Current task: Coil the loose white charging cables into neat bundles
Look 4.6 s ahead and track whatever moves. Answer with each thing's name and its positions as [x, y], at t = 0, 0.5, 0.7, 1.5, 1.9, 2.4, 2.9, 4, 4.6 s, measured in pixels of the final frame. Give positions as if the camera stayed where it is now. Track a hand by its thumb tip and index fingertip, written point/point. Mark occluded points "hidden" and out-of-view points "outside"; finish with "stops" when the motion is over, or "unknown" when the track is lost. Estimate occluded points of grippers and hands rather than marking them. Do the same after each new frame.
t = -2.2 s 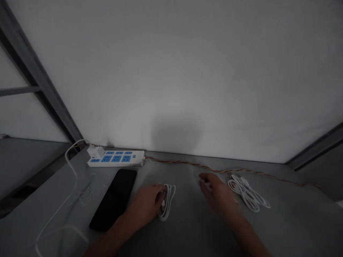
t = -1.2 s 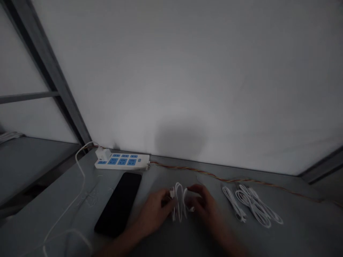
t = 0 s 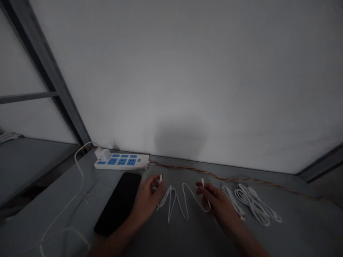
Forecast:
white charging cable: [180, 201] [178, 192] [180, 189] [179, 187] [178, 187] [178, 188] [179, 187] [177, 185] [178, 185]
left hand: [165, 180]/[164, 180] [172, 193]/[168, 192] [172, 196]/[173, 195] [170, 194]/[172, 194] [169, 193]/[171, 192] [169, 193]/[171, 192] [169, 193]/[171, 192] [167, 192]/[170, 191] [166, 187]/[167, 186]
right hand: [199, 184]/[195, 188] [195, 193]/[193, 191] [196, 195]/[193, 193] [197, 193]/[195, 194] [198, 195]/[195, 195] [197, 194]/[195, 194] [197, 195]/[195, 196] [198, 194]/[193, 194] [199, 193]/[194, 192]

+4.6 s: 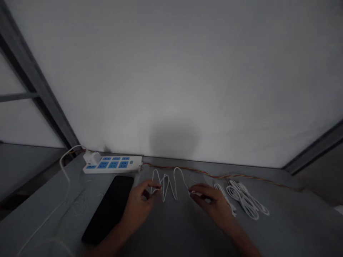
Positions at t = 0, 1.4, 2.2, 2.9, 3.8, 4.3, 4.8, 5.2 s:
white charging cable: [170, 185] [174, 206] [173, 191] [171, 182] [174, 193] [175, 198] [175, 197] [176, 205]
left hand: [158, 189]/[160, 187] [158, 188]/[158, 198] [146, 172]/[147, 176] [127, 167]/[129, 166] [135, 168]/[138, 169] [160, 193]/[159, 180] [162, 194]/[157, 183] [168, 204]/[172, 196]
right hand: [191, 193]/[187, 191] [189, 204]/[191, 198] [198, 181]/[201, 177] [210, 177]/[209, 176] [209, 174]/[207, 185] [190, 190]/[190, 191] [195, 189]/[199, 190] [183, 203]/[179, 194]

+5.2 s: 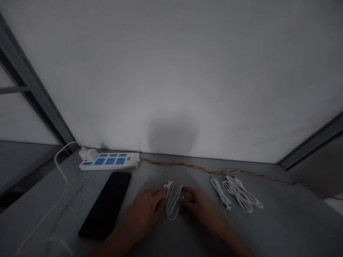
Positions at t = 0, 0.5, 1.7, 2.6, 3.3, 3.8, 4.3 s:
white charging cable: [173, 200] [171, 198] [175, 206] [176, 206] [180, 207] [168, 235] [170, 198]
left hand: [165, 199]/[169, 191] [164, 208]/[174, 196] [166, 209]/[176, 210] [167, 212]/[172, 198] [166, 209]/[170, 212] [177, 230]/[178, 240] [172, 200]/[171, 214]
right hand: [179, 198]/[176, 189] [182, 198]/[181, 183] [180, 209]/[171, 207] unknown

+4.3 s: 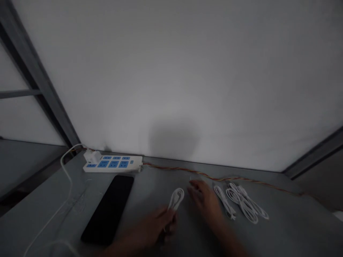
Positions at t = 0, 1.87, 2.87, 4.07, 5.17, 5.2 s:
left hand: [176, 207]/[174, 221] [172, 206]/[175, 207] [174, 212]/[181, 205] [168, 215]/[172, 216] [172, 215]/[174, 218] [172, 215]/[174, 218]
right hand: [191, 189]/[188, 184] [175, 208]/[173, 209] [174, 204]/[167, 214] [171, 213]/[169, 216] [173, 211]/[167, 212] [173, 211]/[168, 213]

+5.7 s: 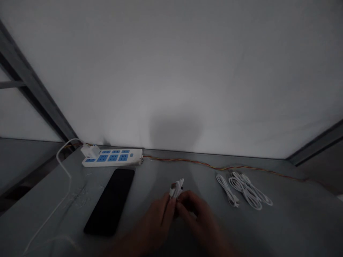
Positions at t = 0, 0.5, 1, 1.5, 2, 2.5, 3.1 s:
white charging cable: [176, 191] [176, 190] [177, 203] [181, 197] [179, 203] [179, 199] [177, 201]
left hand: [170, 201]/[180, 202] [170, 200]/[175, 197] [166, 193]/[174, 206] [177, 202]/[180, 199] [172, 206]/[182, 193] [179, 204]/[180, 202] [178, 197]/[179, 200]
right hand: [175, 202]/[175, 204] [177, 201]/[174, 203] [179, 196]/[178, 202] [177, 196]/[179, 206] [181, 195]/[182, 203] [178, 201]/[179, 207] [177, 197]/[174, 195]

